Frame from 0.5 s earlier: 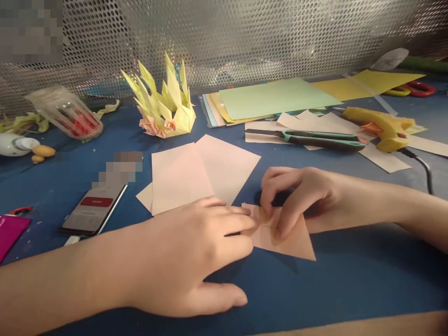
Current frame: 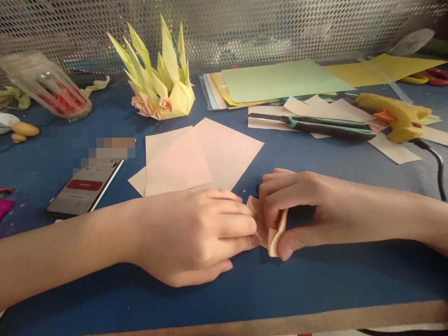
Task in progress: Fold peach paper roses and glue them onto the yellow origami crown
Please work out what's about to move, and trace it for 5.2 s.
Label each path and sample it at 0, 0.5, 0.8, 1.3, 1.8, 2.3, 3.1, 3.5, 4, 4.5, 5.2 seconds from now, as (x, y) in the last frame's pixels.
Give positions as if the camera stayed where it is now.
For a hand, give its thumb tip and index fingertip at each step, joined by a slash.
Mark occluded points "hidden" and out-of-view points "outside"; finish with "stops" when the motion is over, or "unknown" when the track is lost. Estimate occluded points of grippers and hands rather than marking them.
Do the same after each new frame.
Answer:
small folded peach paper: (268, 225) (270, 224) (269, 224) (267, 224) (266, 223) (267, 223) (266, 223) (267, 223) (269, 227) (270, 226) (263, 211)
left hand: (237, 255)/(260, 244) (235, 251)/(267, 242) (241, 249)/(263, 247) (246, 255)/(264, 250) (251, 261)/(286, 249) (253, 263)/(286, 249) (249, 264)/(280, 244) (252, 261)/(284, 242) (248, 258)/(255, 236) (252, 256)/(256, 233) (265, 247)/(257, 235)
right hand: (279, 267)/(271, 252) (276, 256)/(274, 236) (276, 260)/(267, 220) (266, 224)/(295, 216) (267, 217)/(287, 208) (276, 219)/(278, 205) (277, 205)/(264, 198) (271, 232)/(249, 188) (283, 243)/(244, 197) (278, 203)/(283, 214) (273, 201)/(273, 204)

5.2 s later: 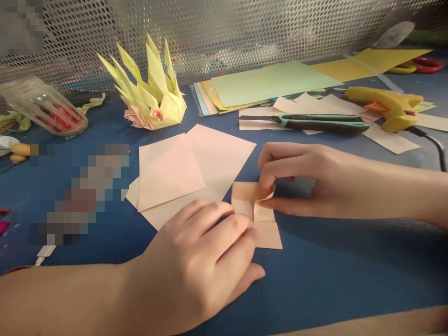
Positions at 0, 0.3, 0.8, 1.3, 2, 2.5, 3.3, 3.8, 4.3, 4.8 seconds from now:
small folded peach paper: (257, 215) (256, 214) (252, 204) (255, 207) (255, 206) (254, 211) stops
left hand: (259, 253)/(252, 240) (268, 265)/(252, 236) (248, 240)/(250, 219) (249, 247)/(253, 225) (252, 249)/(259, 227) (253, 250)/(264, 226) (254, 253)/(267, 226) (269, 275)/(270, 228) (260, 261)/(259, 210) (252, 256)/(254, 218)
right hand: (265, 203)/(267, 206) (265, 204)/(264, 207) (270, 197)/(276, 204) (276, 210)/(265, 229) (284, 203)/(263, 213) (280, 206)/(297, 220) unknown

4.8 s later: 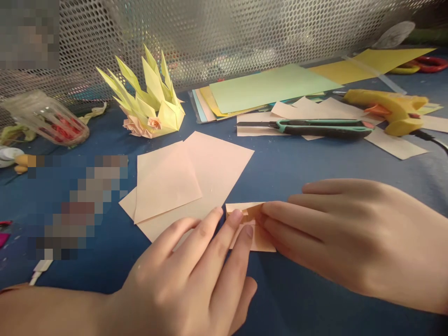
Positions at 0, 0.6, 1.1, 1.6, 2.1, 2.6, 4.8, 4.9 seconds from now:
small folded peach paper: (253, 226) (252, 226) (250, 225) (246, 225) (245, 227) (245, 229) (248, 216) (254, 223)
left hand: (248, 274)/(250, 232) (242, 257)/(241, 216) (242, 257)/(243, 212) (242, 254)/(239, 222) (239, 257)/(234, 224) (216, 261)/(237, 246) (229, 251)/(250, 219) (228, 238)/(237, 196)
right hand: (284, 224)/(278, 238) (285, 222)/(276, 237) (287, 229)/(277, 243) (280, 235)/(274, 247) (275, 234)/(276, 250) (275, 226)/(267, 240) unknown

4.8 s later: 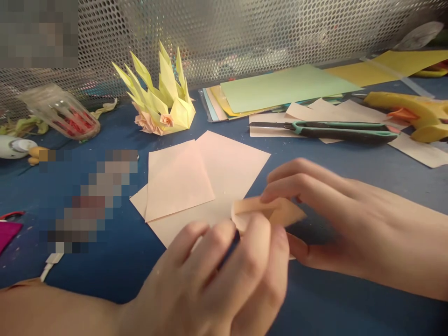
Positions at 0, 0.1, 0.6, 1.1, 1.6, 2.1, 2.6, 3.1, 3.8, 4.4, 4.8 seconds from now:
small folded peach paper: (270, 221) (274, 229) (266, 235) (262, 231) (260, 218) (264, 220) (260, 228) (261, 221) (268, 209) (264, 225) (262, 219)
left hand: (248, 257)/(271, 224) (245, 242)/(259, 199) (240, 236)/(244, 240) (239, 216)/(248, 217) (249, 194)/(225, 229) (250, 195)/(233, 239) (250, 198)/(234, 247) (255, 194)/(242, 242) (251, 198)/(220, 249) (244, 214)/(218, 245) (244, 197)/(221, 241)

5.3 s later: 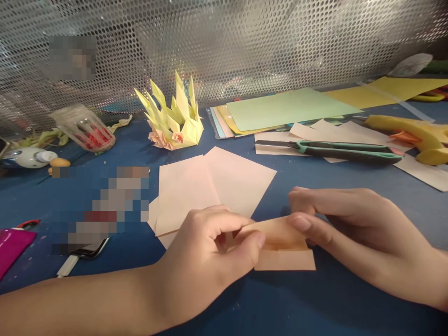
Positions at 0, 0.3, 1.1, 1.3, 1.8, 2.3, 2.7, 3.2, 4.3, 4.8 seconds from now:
small folded peach paper: (280, 244) (275, 248) (259, 214) (258, 214) (262, 210) (265, 198) (268, 203) (275, 238) (268, 242) (272, 242)
left hand: (258, 234)/(235, 262) (262, 246)/(243, 266) (247, 204)/(259, 200) (250, 208)/(252, 191) (249, 216)/(258, 193) (253, 229)/(260, 199) (250, 240)/(270, 214) (236, 226)/(265, 253) (258, 274)/(271, 257) (253, 275)/(263, 255)
right hand: (284, 215)/(321, 247) (269, 239)/(284, 251) (272, 245)/(272, 225) (272, 252)/(280, 225) (269, 226)/(275, 220) (284, 194)/(288, 202) (270, 213)/(286, 203) (281, 239)/(312, 236) (289, 228)/(286, 246) (291, 238)/(306, 262)

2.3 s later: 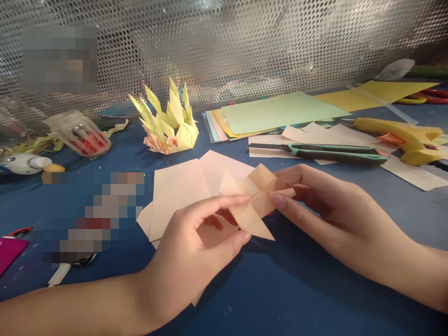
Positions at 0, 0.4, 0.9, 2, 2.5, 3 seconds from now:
small folded peach paper: (255, 201) (257, 206) (263, 240) (259, 244) (262, 245) (258, 247)
left hand: (244, 232)/(250, 202) (241, 243)/(259, 217) (227, 230)/(253, 256) (248, 276)/(262, 259) (243, 278)/(255, 258) (245, 287)/(261, 267)
right hand: (272, 197)/(277, 205) (258, 215)/(274, 205) (268, 241)/(298, 238) (278, 230)/(276, 248) (279, 240)/(294, 263) (282, 255)/(302, 273)

